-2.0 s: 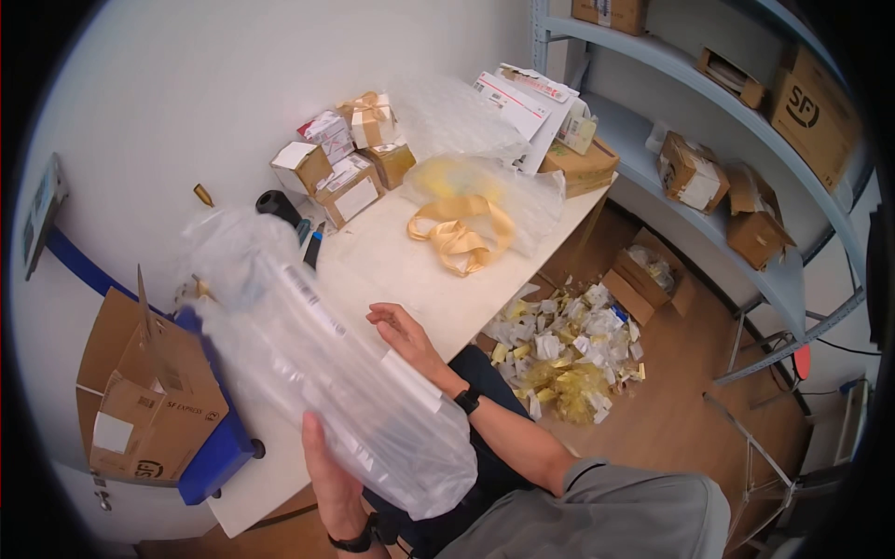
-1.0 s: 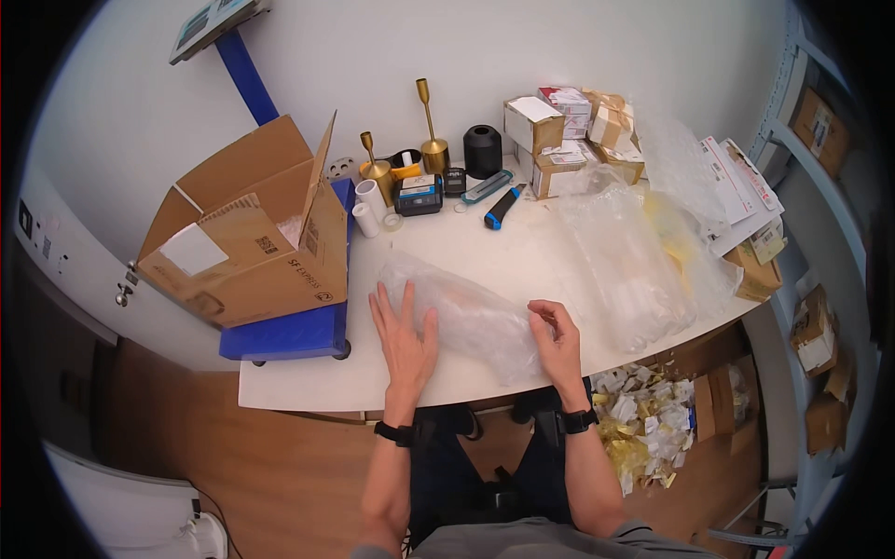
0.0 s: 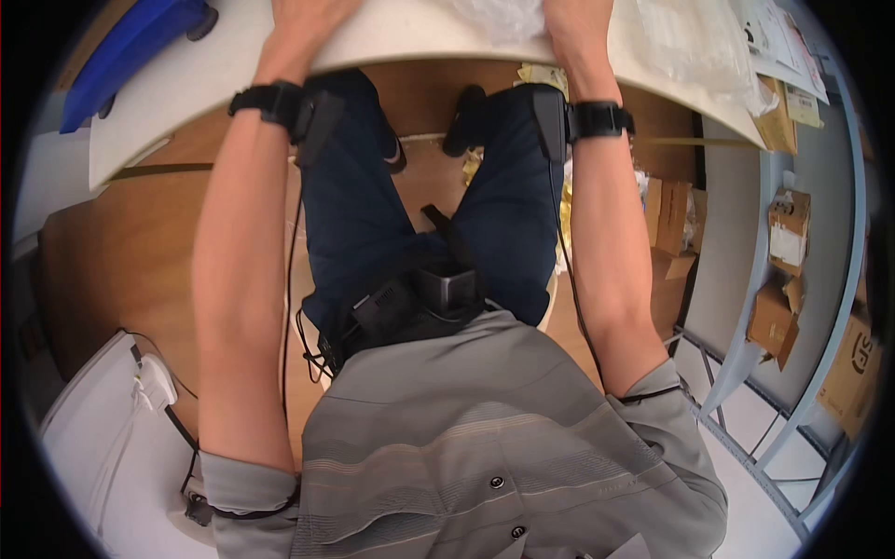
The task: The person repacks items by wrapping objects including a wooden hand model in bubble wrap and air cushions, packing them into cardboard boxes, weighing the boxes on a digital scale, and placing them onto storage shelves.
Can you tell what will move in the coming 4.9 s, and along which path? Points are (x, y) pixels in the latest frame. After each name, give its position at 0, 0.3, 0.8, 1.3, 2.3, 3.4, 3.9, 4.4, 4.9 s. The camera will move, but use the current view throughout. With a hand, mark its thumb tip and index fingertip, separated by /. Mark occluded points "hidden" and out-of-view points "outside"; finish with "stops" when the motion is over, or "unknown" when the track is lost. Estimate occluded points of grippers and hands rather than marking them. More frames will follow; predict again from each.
bubble wrap sheet: (482, 17) (483, 10) outside outside outside outside outside outside outside
right hand: outside outside outside outside outside outside outside outside (490, 53)/(502, 14)

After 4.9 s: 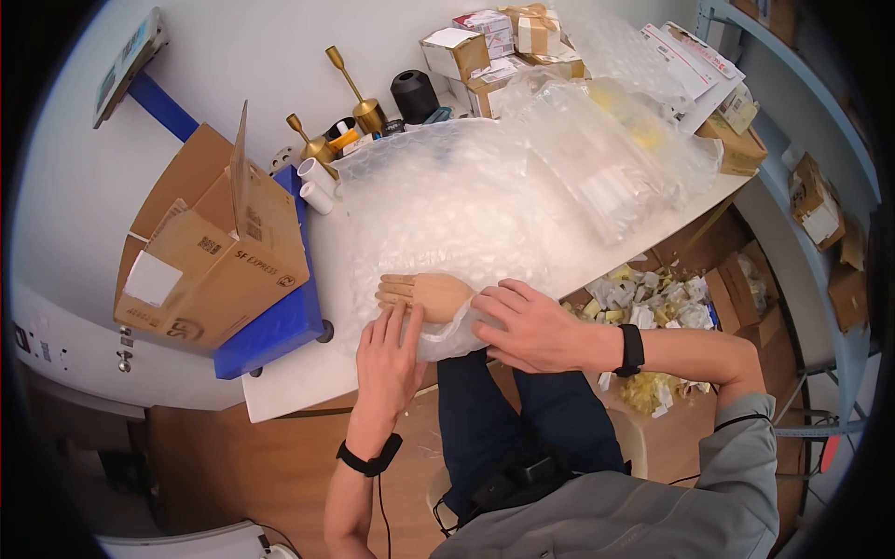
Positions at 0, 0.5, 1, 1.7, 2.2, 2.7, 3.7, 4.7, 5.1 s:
bubble wrap sheet: (445, 231) (439, 253) (451, 272) (463, 275) (455, 271) (456, 272) (456, 269) (450, 285) (443, 284)
wooden hand model: (436, 296) (433, 288) (459, 227) (470, 234) (470, 234) (470, 234) (470, 234) (443, 261) (454, 287)
left hand: (414, 360)/(419, 303) (439, 394)/(445, 370) (440, 413)/(446, 382) (440, 421)/(424, 379) (407, 359)/(386, 332) (409, 361)/(387, 332) (411, 362)/(387, 334) (446, 352)/(420, 313) (405, 336)/(384, 285)
right hand: (495, 344)/(488, 322) (457, 311)/(460, 268) (482, 220)/(492, 196) (596, 302)/(598, 293) (613, 354)/(613, 366) (606, 364)/(607, 367) (626, 357)/(626, 354) (496, 274)/(466, 241) (492, 303)/(465, 269)

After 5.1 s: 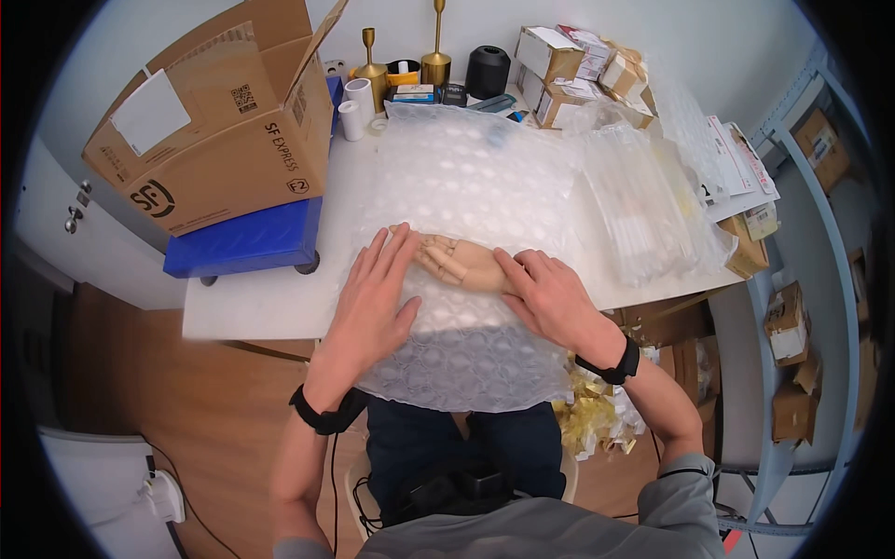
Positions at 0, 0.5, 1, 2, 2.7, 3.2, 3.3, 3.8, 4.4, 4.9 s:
bubble wrap sheet: (461, 259) (451, 264) (457, 262) (457, 215) (457, 219) (464, 216) stops
wooden hand model: (473, 266) (481, 251) (482, 239) (482, 260) (482, 264) (482, 261) (482, 261) (484, 263) (486, 266) (483, 271)
left hand: (410, 297)/(415, 234) (417, 299)/(406, 244) (432, 297)/(427, 255) (396, 271)/(393, 220) (430, 285)/(423, 227) (431, 289)/(426, 224) (429, 289)/(426, 224) (429, 287)/(429, 234) (427, 287)/(424, 245) (426, 283)/(429, 245)
right hand: (510, 296)/(501, 252) (512, 268)/(504, 260) (511, 264)/(516, 245) (520, 276)/(508, 246) (519, 275)/(509, 250) (523, 282)/(514, 241) (525, 277)/(518, 240) (547, 250)/(533, 237) (588, 290)/(565, 249) (585, 320)/(545, 289)

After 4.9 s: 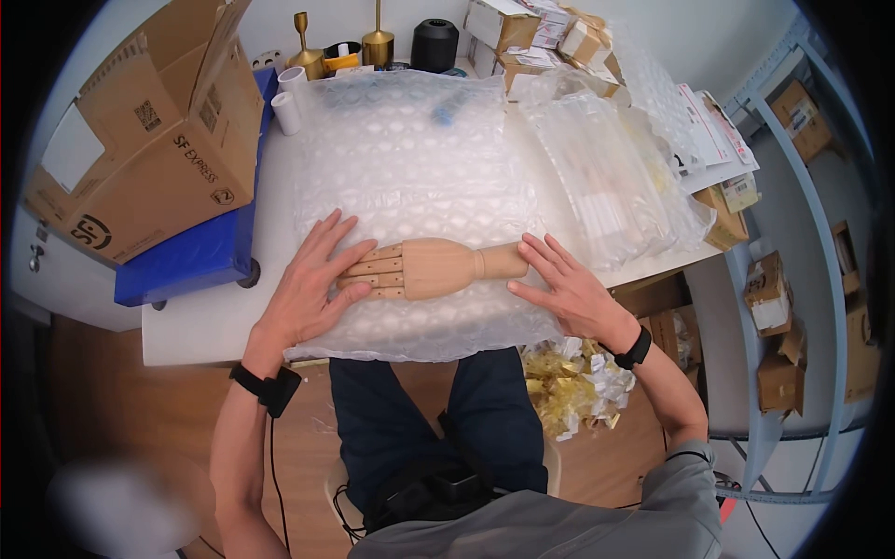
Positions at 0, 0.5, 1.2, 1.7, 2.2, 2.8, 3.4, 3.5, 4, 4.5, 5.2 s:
bubble wrap sheet: (413, 210) (413, 198) (416, 203) (411, 203) (413, 188) (414, 182) (423, 197) (424, 199) (423, 203) (423, 202) (411, 197)
wooden hand model: (434, 267) (431, 272) (434, 265) (434, 265) (413, 257) (405, 236) (420, 257) (424, 254) (431, 244) (427, 210) (412, 204)
left hand: (370, 288)/(371, 244) (371, 292)/(370, 252) (330, 302)/(334, 291) (331, 266)/(329, 290) (317, 239)/(318, 258) (322, 225)/(288, 204) (415, 224)/(391, 240) (417, 220)/(394, 239) (426, 287)/(406, 224) (411, 217)/(385, 185) (385, 160)/(379, 137)
right hand: (553, 309)/(505, 282) (527, 278)/(504, 251) (523, 241)/(519, 259) (541, 251)/(552, 229) (453, 279)/(425, 231) (445, 252)/(423, 200) (462, 300)/(432, 237) (465, 288)/(432, 236) (467, 265)/(439, 224) (451, 194)/(457, 194) (434, 240)/(438, 187)

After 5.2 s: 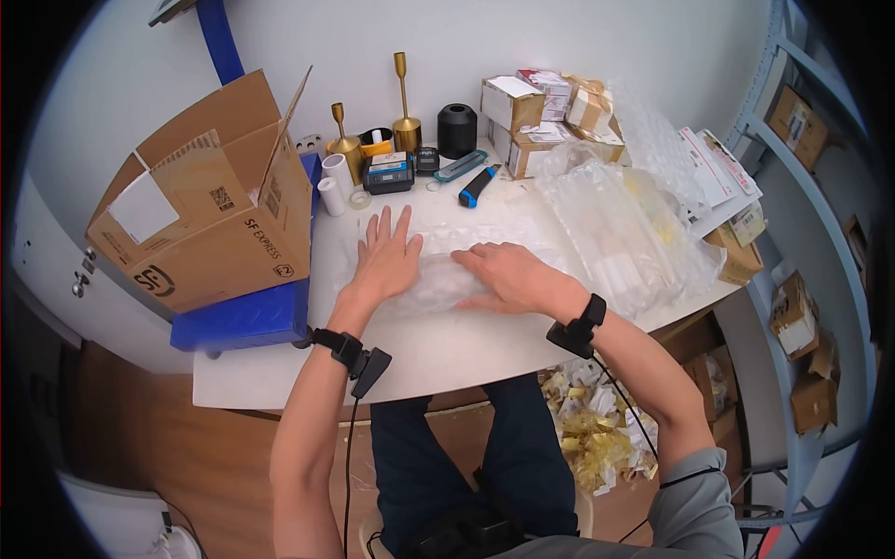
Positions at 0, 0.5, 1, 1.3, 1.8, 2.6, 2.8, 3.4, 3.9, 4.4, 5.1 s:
clear air column bag: (601, 233) (601, 233) (601, 233) (601, 233) (601, 233) (511, 260) (515, 239) (490, 244) (488, 258) (479, 240) (486, 240)
bubble wrap sheet: (445, 273) (454, 269) (453, 280) (456, 274) (698, 233) (637, 301) (664, 224) (684, 266) (685, 278) (656, 266) (651, 291)
wooden hand model: (445, 279) (452, 275) (451, 284) (455, 278) (698, 239) (636, 307) (664, 230) (683, 266) (684, 278) (655, 266) (650, 291)
left hand: (420, 242)/(414, 221) (439, 275)/(423, 255) (435, 316)/(435, 258) (426, 306)/(442, 252) (602, 309)/(546, 270) (469, 280)/(466, 225) (490, 304)/(502, 236) (424, 292)/(457, 246) (547, 306)/(566, 238) (558, 263)/(567, 232) (550, 263)/(556, 260)
right hand: (465, 310)/(466, 264) (462, 302)/(462, 261) (467, 311)/(463, 256) (479, 304)/(482, 256) (706, 260)/(695, 246) (636, 363)/(633, 332) (685, 315)/(704, 269) (692, 293)/(673, 247) (671, 310)/(650, 271) (682, 286)/(655, 259) (658, 319)/(632, 288)

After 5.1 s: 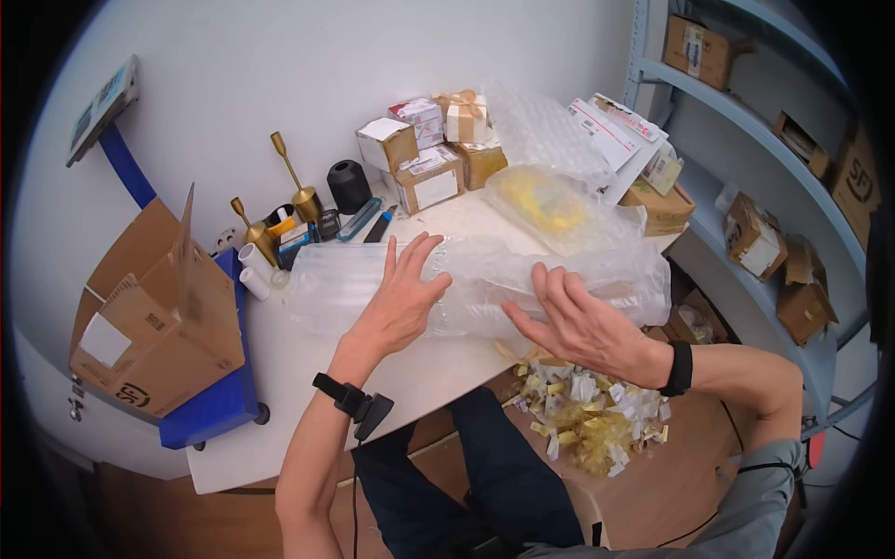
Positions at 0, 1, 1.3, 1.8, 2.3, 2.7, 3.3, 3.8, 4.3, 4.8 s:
clear air column bag: (378, 289) (383, 264) (367, 271) (357, 275) (365, 281) (367, 281) (374, 275) (376, 283) (398, 284) (430, 263)
bubble wrap sheet: (538, 289) (519, 299) (498, 312) (477, 316) (468, 317) (448, 310) (442, 300) (422, 297) (435, 289) (418, 298)
wooden hand model: (538, 289) (505, 295) (484, 307) (462, 309) (450, 312) hidden hidden hidden (415, 280) hidden
left hand: (436, 293)/(440, 289) (437, 328)/(438, 276) (424, 338)/(414, 279) (424, 338)/(377, 293) (422, 340)/(381, 297) (421, 338)/(383, 295) (423, 337)/(385, 295) (424, 340)/(396, 294) (424, 337)/(384, 299) (448, 356)/(414, 312)
right hand: (557, 313)/(515, 293) (528, 282)/(524, 293) (507, 291)/(502, 309) (479, 294)/(476, 314) (481, 296)/(473, 298) (450, 308)/(443, 287) (461, 337)/(472, 273) (422, 290)/(429, 265) (552, 329)/(552, 327) (519, 387)/(519, 383)

